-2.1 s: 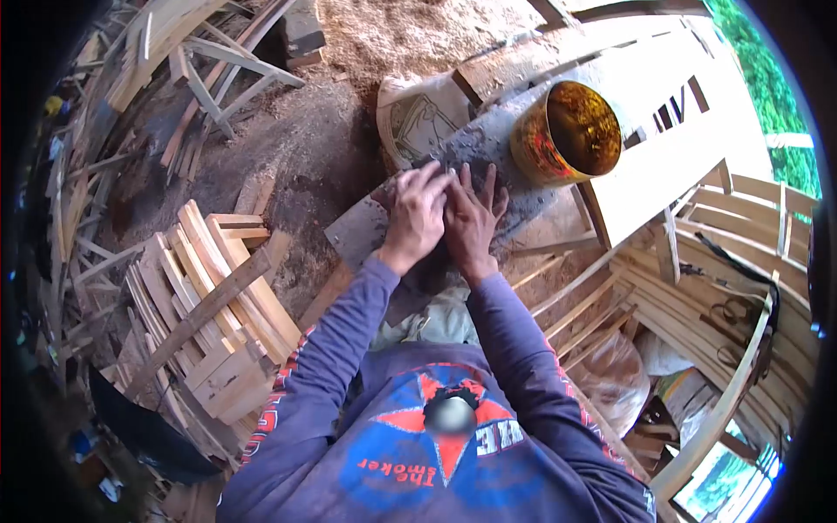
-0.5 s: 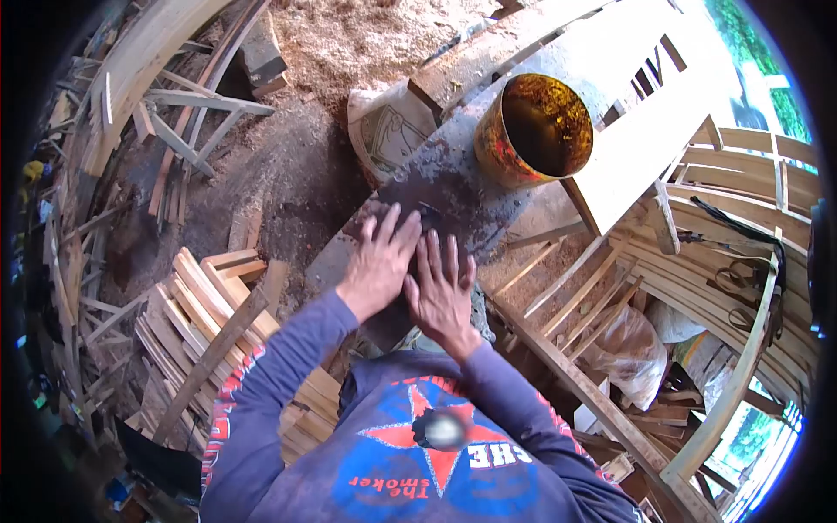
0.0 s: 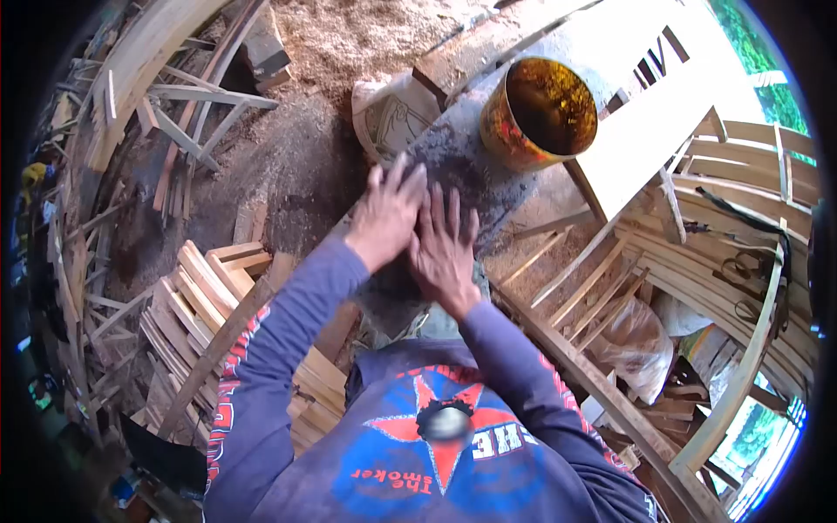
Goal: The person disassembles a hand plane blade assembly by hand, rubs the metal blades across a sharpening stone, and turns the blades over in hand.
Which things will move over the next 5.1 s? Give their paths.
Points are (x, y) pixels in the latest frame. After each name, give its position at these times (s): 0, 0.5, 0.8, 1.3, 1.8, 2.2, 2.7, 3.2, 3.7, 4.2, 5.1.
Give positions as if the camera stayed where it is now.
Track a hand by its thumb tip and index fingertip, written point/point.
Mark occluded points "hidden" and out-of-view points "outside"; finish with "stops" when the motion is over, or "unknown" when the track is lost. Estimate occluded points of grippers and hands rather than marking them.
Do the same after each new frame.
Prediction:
slotted metal plane blade: hidden hidden hidden hidden (431, 216) (433, 222) (410, 245) (381, 301) (393, 310) (389, 319) (379, 354)
left hand: (410, 216)/(421, 183) (410, 229)/(424, 195) (411, 238)/(425, 204) (415, 216)/(426, 179) (389, 204)/(408, 172) (423, 200)/(409, 176) (381, 232)/(386, 217) (362, 309)/(359, 304) (361, 316)/(356, 316) (355, 325)/(346, 308) (353, 360)/(344, 349)
right hand: (411, 234)/(429, 196) (414, 248)/(432, 208) (413, 258)/(433, 219) (414, 234)/(433, 193) (413, 263)/(430, 227) (450, 247)/(463, 221) (428, 264)/(429, 236) (409, 294)/(397, 291) (420, 304)/(407, 303) (422, 323)/(408, 308) (411, 353)/(394, 331)

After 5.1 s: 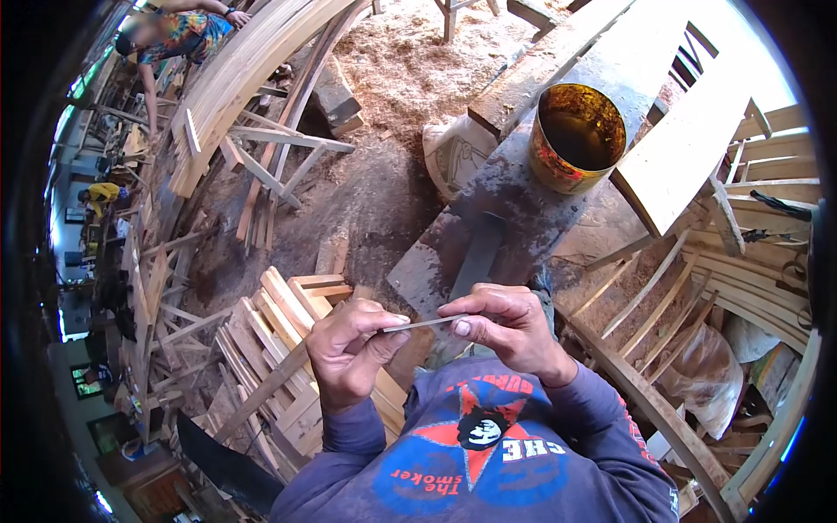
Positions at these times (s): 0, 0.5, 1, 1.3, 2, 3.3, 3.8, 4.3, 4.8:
slotted metal plane blade: (424, 323) (414, 333) (427, 330) (449, 320) (462, 303) (464, 329) (470, 348) (458, 357) (465, 356)
left hand: (405, 334)/(397, 322) (398, 340)/(396, 334) (408, 325)/(412, 316) (427, 317)/(432, 306) (461, 315)/(452, 261) (454, 310)/(462, 295) (469, 329)/(476, 314) (458, 344)/(463, 331) (466, 340)/(471, 329)
right hand: (453, 330)/(441, 313) (451, 336)/(446, 321) (461, 329)/(450, 337) (474, 314)/(452, 334) (475, 303)/(459, 321) (462, 349)/(455, 359) (491, 352)/(477, 348) (469, 352)/(464, 353) (478, 336)/(472, 345)

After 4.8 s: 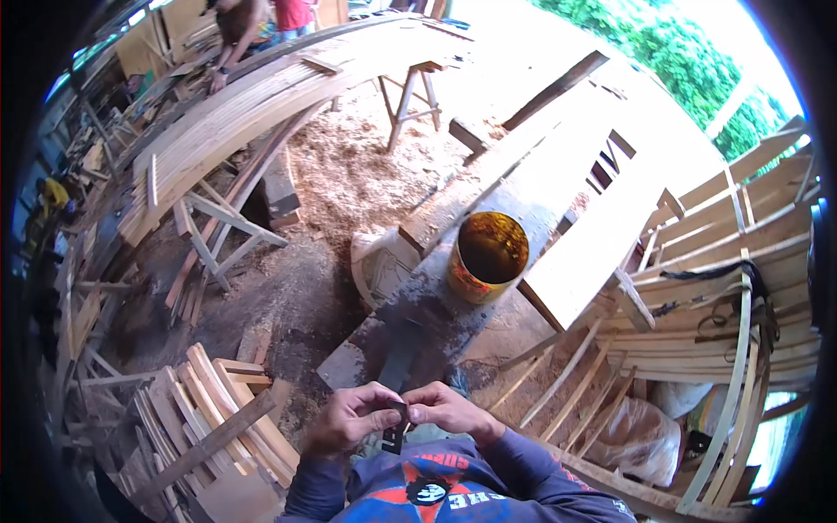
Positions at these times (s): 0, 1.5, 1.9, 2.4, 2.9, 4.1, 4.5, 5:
slotted metal plane blade: (395, 428) (381, 438) (393, 418) (393, 407) (391, 406) (393, 401) (407, 367) (399, 361)
left hand: (396, 414)/(399, 406) (381, 424)/(388, 413) (391, 403)/(398, 393) (391, 390)/(398, 380) (388, 387)/(395, 379) (384, 386)/(386, 372) (362, 376)/(360, 363) (395, 381)/(392, 358)
right hand: (405, 411)/(399, 422) (391, 413)/(402, 428) (411, 412)/(406, 423) (404, 417)/(402, 421) (398, 428)/(402, 430) (407, 404)/(387, 412) (413, 374)/(419, 363) (403, 363)/(419, 344)

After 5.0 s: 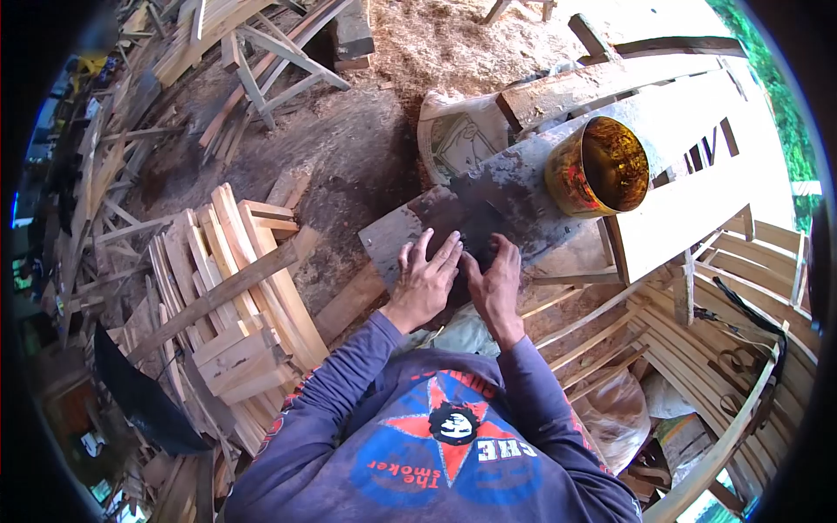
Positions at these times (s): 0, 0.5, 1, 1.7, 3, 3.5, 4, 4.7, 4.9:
slotted metal plane blade: (466, 251) (471, 240) (480, 230) (491, 224) (485, 240) (490, 209) (489, 224) (488, 225) (490, 209)
left hand: (453, 274)/(458, 245) (459, 263)/(462, 230) (464, 252)/(473, 220) (469, 247)/(481, 217) (461, 264)/(480, 233) (465, 235)/(479, 206) (458, 232)/(480, 205) (466, 248)/(481, 216) (472, 231)/(484, 198)
right hand: (469, 254)/(494, 238) (471, 248)/(502, 224) (477, 230)/(508, 208) (488, 226)/(516, 209) (483, 244)/(508, 227) (490, 217)/(516, 203) (499, 217)/(532, 207) (487, 231)/(513, 217) (489, 212)/(518, 198)

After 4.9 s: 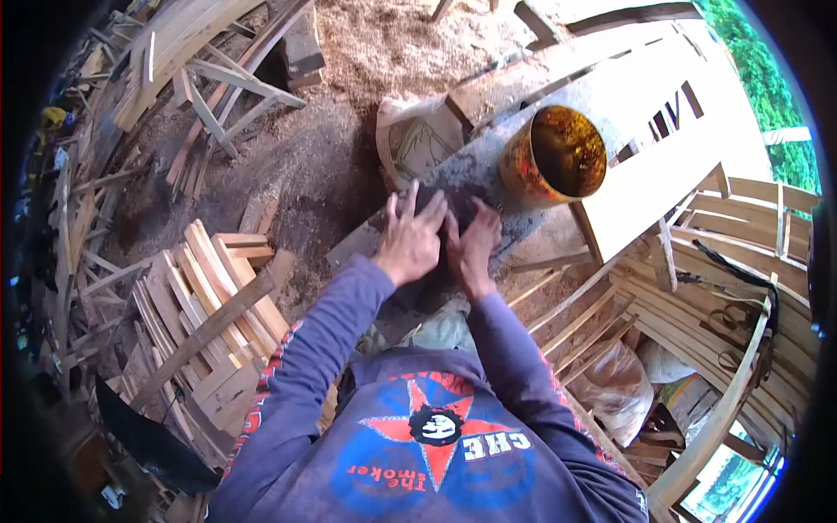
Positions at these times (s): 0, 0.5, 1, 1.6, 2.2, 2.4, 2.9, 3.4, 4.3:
slotted metal plane blade: (449, 214) (450, 213) (449, 235) (453, 231) (501, 311) (513, 285) (592, 223) (638, 210) hidden
left hand: (433, 239)/(440, 205) (432, 238)/(444, 203) (430, 254)/(446, 224) (434, 255)/(446, 223) (476, 307)/(480, 275) (495, 285)/(490, 271) (589, 245)/(583, 247) (628, 236)/(632, 232) (538, 272)/(529, 256)
right hand: (448, 217)/(475, 199) (445, 218)/(480, 200) (450, 235)/(478, 219) (452, 236)/(476, 218) (524, 318)/(489, 308) (547, 270)/(511, 292) (602, 218)/(590, 212) (646, 201)/(637, 192) (549, 169)/(537, 162)

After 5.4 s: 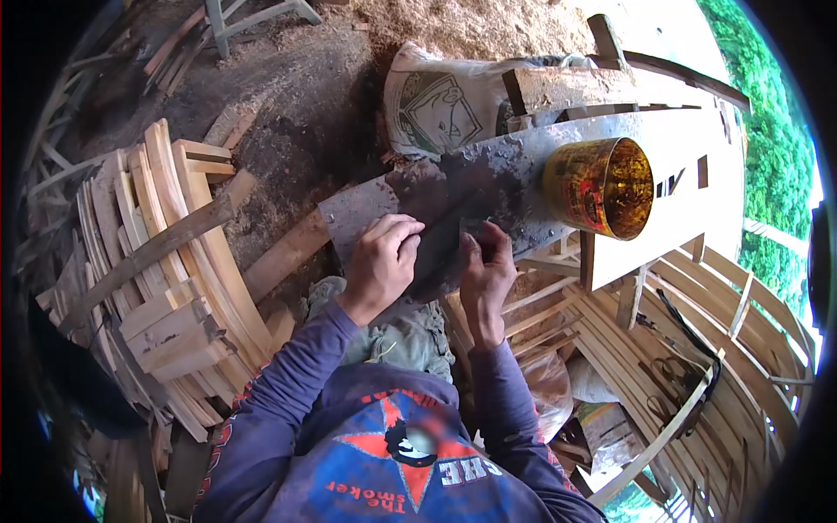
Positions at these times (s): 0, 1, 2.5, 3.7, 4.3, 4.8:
slotted metal plane blade: (471, 237) (471, 228) (465, 246) (457, 256) (461, 271) (451, 257)
left hand: (414, 238)/(419, 228) (406, 232)/(411, 225) (406, 234)/(411, 227) (404, 229)/(407, 221) (464, 231)/(458, 223) (455, 236)/(448, 204)
right hand: (469, 237)/(478, 228) (466, 228)/(476, 226) (460, 238)/(475, 233) (453, 246)/(467, 241) (474, 263)/(469, 249) (449, 269)/(453, 256)

